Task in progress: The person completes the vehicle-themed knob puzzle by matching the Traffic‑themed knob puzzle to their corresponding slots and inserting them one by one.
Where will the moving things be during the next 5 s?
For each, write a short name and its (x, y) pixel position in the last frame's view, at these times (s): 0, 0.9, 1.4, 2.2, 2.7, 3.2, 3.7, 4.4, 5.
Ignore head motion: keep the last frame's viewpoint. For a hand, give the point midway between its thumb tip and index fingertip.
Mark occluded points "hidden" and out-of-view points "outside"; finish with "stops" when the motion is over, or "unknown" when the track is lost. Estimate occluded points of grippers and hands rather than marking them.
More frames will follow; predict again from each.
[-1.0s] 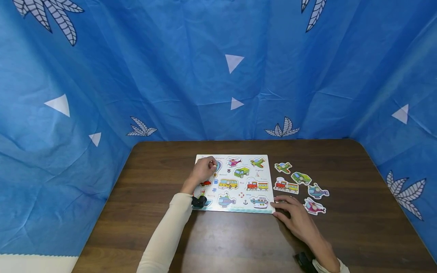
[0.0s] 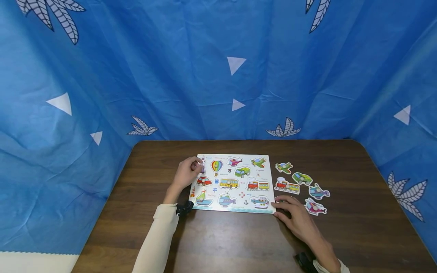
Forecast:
ship puzzle piece: hidden hidden hidden (285, 202) (285, 203) (285, 202) (280, 201) (261, 202) (261, 202)
left hand: (201, 166) (190, 193) stops
right hand: (274, 211) (274, 211) (274, 211) (281, 205) (283, 205) (284, 203) (278, 203) (261, 205) (258, 206)

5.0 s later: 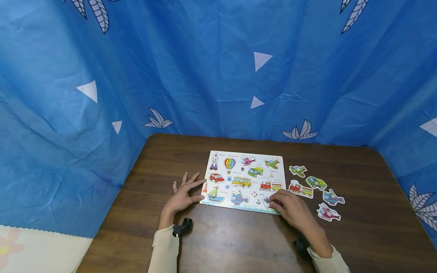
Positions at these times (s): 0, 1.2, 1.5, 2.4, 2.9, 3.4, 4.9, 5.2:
pink helicopter puzzle piece: (328, 213) (328, 213) (328, 213) (323, 209) (316, 203) (300, 188) (249, 160) (248, 160)
right hand: (270, 206) (330, 210) (329, 211) (324, 211) (317, 207) (301, 192) (249, 161) (246, 162)

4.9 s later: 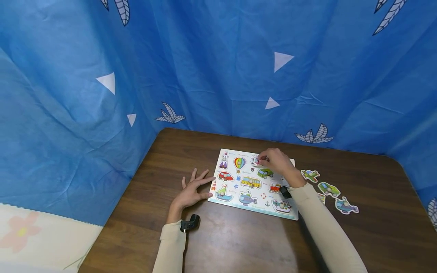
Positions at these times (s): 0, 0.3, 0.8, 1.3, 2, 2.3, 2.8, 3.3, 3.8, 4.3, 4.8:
green airplane puzzle piece: (310, 175) (310, 175) (310, 175) (310, 175) (310, 175) (310, 175) (310, 175) (310, 175) (304, 169) (285, 166) (284, 166)
right hand: (259, 162) (256, 163) (256, 162) (256, 162) (286, 162) (299, 168) (310, 174) (310, 176) (305, 171) (289, 168) (283, 168)

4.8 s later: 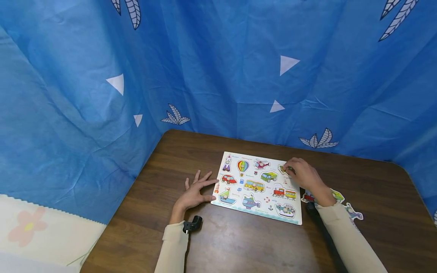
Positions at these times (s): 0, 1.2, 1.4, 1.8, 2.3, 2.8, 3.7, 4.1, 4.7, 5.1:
green truck puzzle piece: (335, 196) (335, 196) (335, 196) (335, 196) (335, 196) (335, 196) (332, 195) (331, 194) (324, 186) (312, 182)
right hand: (286, 172) (286, 172) (285, 171) (300, 173) (313, 182) (326, 192) (332, 198) (332, 197) (325, 189) (314, 185)

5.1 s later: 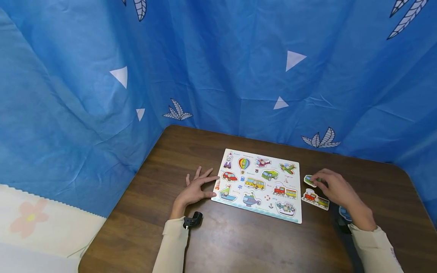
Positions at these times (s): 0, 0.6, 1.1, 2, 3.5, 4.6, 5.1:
green truck puzzle piece: (313, 181) (295, 178) (283, 175) (270, 176) stops
right hand: (315, 184) (295, 180) (283, 179) (269, 178) (295, 188) (316, 204) (317, 205)

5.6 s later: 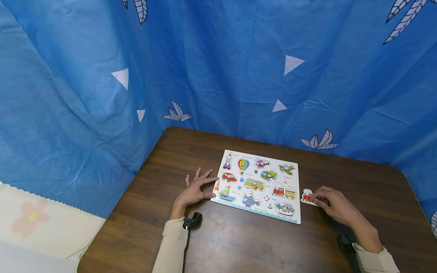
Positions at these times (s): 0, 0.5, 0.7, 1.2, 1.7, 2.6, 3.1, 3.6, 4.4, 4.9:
red and yellow train puzzle piece: (314, 199) (313, 196) (310, 195) (295, 194) (284, 192) stops
right hand: (315, 204) (314, 201) (312, 200) (295, 197) (283, 196) (282, 194) (301, 194) (324, 199) (342, 210) (345, 213)

